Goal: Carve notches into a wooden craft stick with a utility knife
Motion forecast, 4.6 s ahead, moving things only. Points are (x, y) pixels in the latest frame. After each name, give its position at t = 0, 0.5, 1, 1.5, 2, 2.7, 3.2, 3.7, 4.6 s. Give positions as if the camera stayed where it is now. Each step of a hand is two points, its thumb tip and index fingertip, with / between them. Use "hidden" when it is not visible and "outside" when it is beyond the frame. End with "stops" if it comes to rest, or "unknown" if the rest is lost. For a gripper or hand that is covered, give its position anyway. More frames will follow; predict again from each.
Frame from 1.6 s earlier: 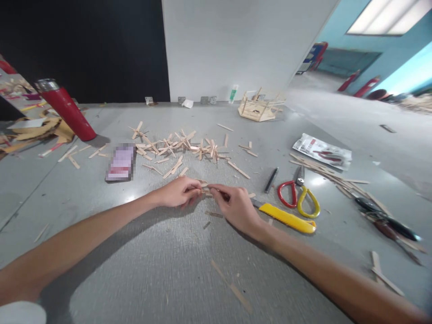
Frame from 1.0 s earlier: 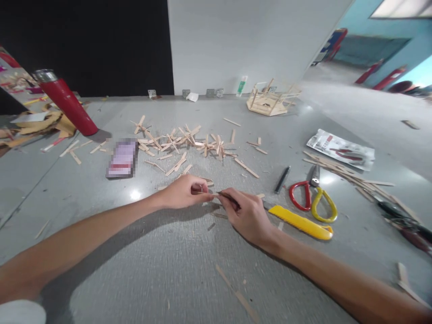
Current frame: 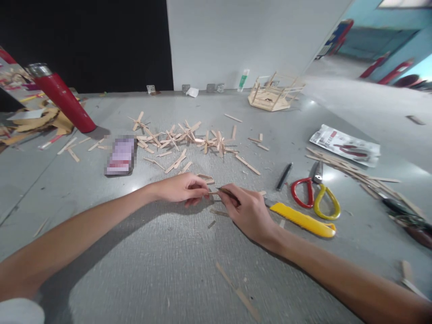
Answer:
notched wooden craft stick: (213, 193) (211, 189) (209, 174) (209, 174) (209, 173) (211, 173) (210, 174) (210, 174) (216, 189)
slim brown utility knife: (229, 194) (227, 195) (217, 185) (216, 186) (225, 195) (225, 194) (224, 197) (224, 181) (239, 185)
left hand: (213, 195)/(206, 201) (216, 197)/(205, 198) (214, 183)/(207, 188) (213, 184)/(207, 198) (215, 187)/(212, 192) (214, 183)/(213, 197) (214, 184)/(210, 197) (213, 182)/(209, 196) (214, 184)/(210, 202)
right hand: (221, 193)/(219, 197) (220, 195)/(214, 185) (232, 199)/(218, 178) (230, 201)/(218, 179) (219, 194)/(208, 180) (217, 194)/(210, 182) (221, 197)/(210, 180) (229, 187)/(217, 173) (224, 183)/(232, 198)

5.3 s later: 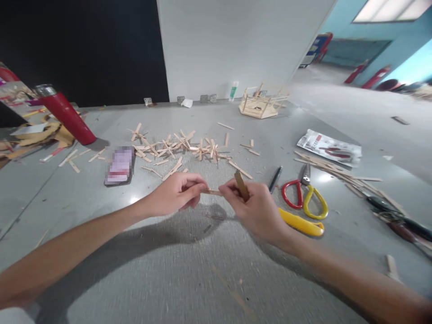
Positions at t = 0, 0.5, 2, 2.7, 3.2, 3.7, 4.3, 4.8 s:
notched wooden craft stick: (213, 193) (220, 217) (190, 230) (193, 231) (194, 232) stops
slim brown utility knife: (242, 186) (269, 214) (204, 224) (204, 227) (209, 224) (205, 226) (207, 229) (208, 230)
left hand: (210, 186)/(209, 197) (213, 201)/(208, 210) (202, 219)/(191, 220) (205, 217)/(194, 219) stops
right hand: (219, 188)/(223, 200) (233, 218)/(231, 234) (203, 225)/(202, 233) (211, 228)/(203, 227) (216, 226)/(208, 226) (208, 231)/(206, 223) (213, 231)/(209, 232) (209, 232)/(208, 234)

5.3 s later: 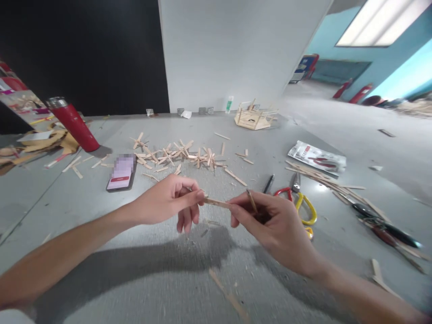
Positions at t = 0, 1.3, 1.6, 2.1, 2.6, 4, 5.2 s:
notched wooden craft stick: (216, 202) (208, 236) (209, 232) (206, 233) (219, 221) (204, 202) (209, 197)
slim brown utility knife: (253, 203) (268, 230) (267, 231) (264, 234) (267, 224) (225, 217) (220, 214)
left hand: (210, 194)/(200, 208) (224, 234)/(225, 244) (225, 230)/(223, 239) (228, 234)/(223, 244) (215, 210)/(221, 223) (207, 207)/(207, 216) (204, 208)/(201, 220)
right hand: (227, 206)/(227, 217) (227, 237)/(233, 247) (231, 228)/(231, 247) (230, 229)/(229, 250) (232, 222)/(235, 239) (227, 224)/(216, 202) (223, 218)/(211, 207)

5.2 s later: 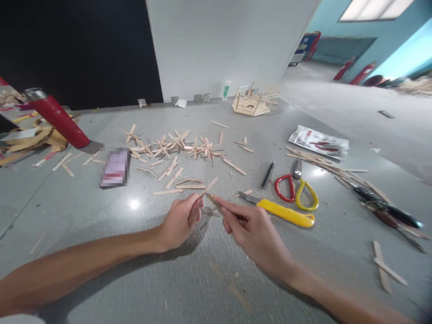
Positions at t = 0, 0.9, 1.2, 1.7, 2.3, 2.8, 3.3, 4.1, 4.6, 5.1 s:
notched wooden craft stick: (207, 189) (204, 187) (213, 198) (214, 199) (214, 202) (212, 200) (209, 204) (209, 194) (209, 191) (207, 198)
slim brown utility knife: (219, 206) (224, 201) (229, 199) (229, 206) (227, 201) (226, 202) (223, 206) (231, 196) (228, 212) (229, 217)
left hand: (202, 200)/(200, 213) (206, 194)/(203, 210) (213, 203)/(207, 220) (214, 206)/(210, 222) (215, 208)/(209, 224) (214, 206)/(210, 222) (217, 214)/(213, 225) (214, 205)/(205, 224) (213, 202)/(210, 217) (212, 205)/(205, 221)
right hand: (222, 210)/(210, 199) (231, 204)/(217, 195) (227, 203)/(226, 197) (221, 206)/(225, 193) (216, 204)/(222, 189) (217, 202)/(227, 187) (214, 209)/(224, 190) (226, 198)/(224, 196) (227, 216)/(215, 196) (228, 217)/(215, 197)

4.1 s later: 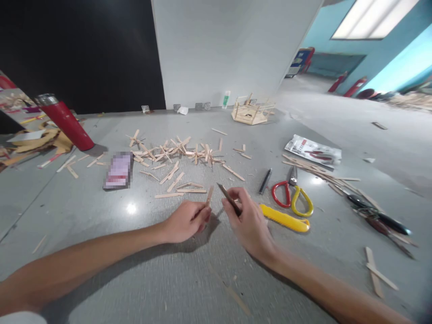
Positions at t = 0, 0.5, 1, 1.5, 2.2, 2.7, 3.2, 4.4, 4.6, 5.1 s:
slim brown utility knife: (230, 200) (227, 214) (228, 220) (223, 218) (220, 211) (224, 211) (225, 216) (228, 213) (226, 213) (221, 211)
right hand: (226, 202)/(224, 199) (227, 219)/(215, 199) (227, 220)/(215, 200) (227, 223)/(212, 204) (220, 208)/(209, 202) (222, 209)/(212, 202) (222, 214)/(209, 206) (229, 214)/(215, 201) (229, 218)/(215, 202) (218, 210)/(208, 207)

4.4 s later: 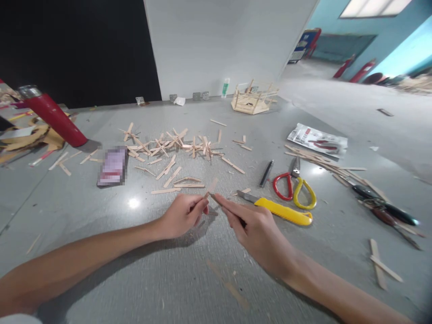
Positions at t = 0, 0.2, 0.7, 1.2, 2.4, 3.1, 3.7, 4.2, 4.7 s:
notched wooden craft stick: (209, 191) (211, 192) (209, 190) (209, 190) (220, 196) (219, 201) (218, 198) (220, 201) (221, 205)
slim brown utility knife: (227, 209) (224, 209) (219, 207) (221, 207) (239, 220) (239, 222) stops
left hand: (210, 200)/(205, 216) (210, 202)/(204, 218) (209, 200)/(201, 216) (209, 198)/(201, 216) (214, 211)/(212, 228) (208, 209)/(203, 224) (205, 212)/(204, 221) (205, 208)/(200, 223) (205, 206)/(196, 224)
right hand: (227, 210)/(213, 196) (228, 214)/(213, 197) (216, 206)/(205, 203) (218, 202)/(209, 195) (248, 226)/(232, 201) (243, 224)/(226, 202) (243, 222)/(224, 202) (244, 223)/(222, 205) (240, 223)/(224, 215)

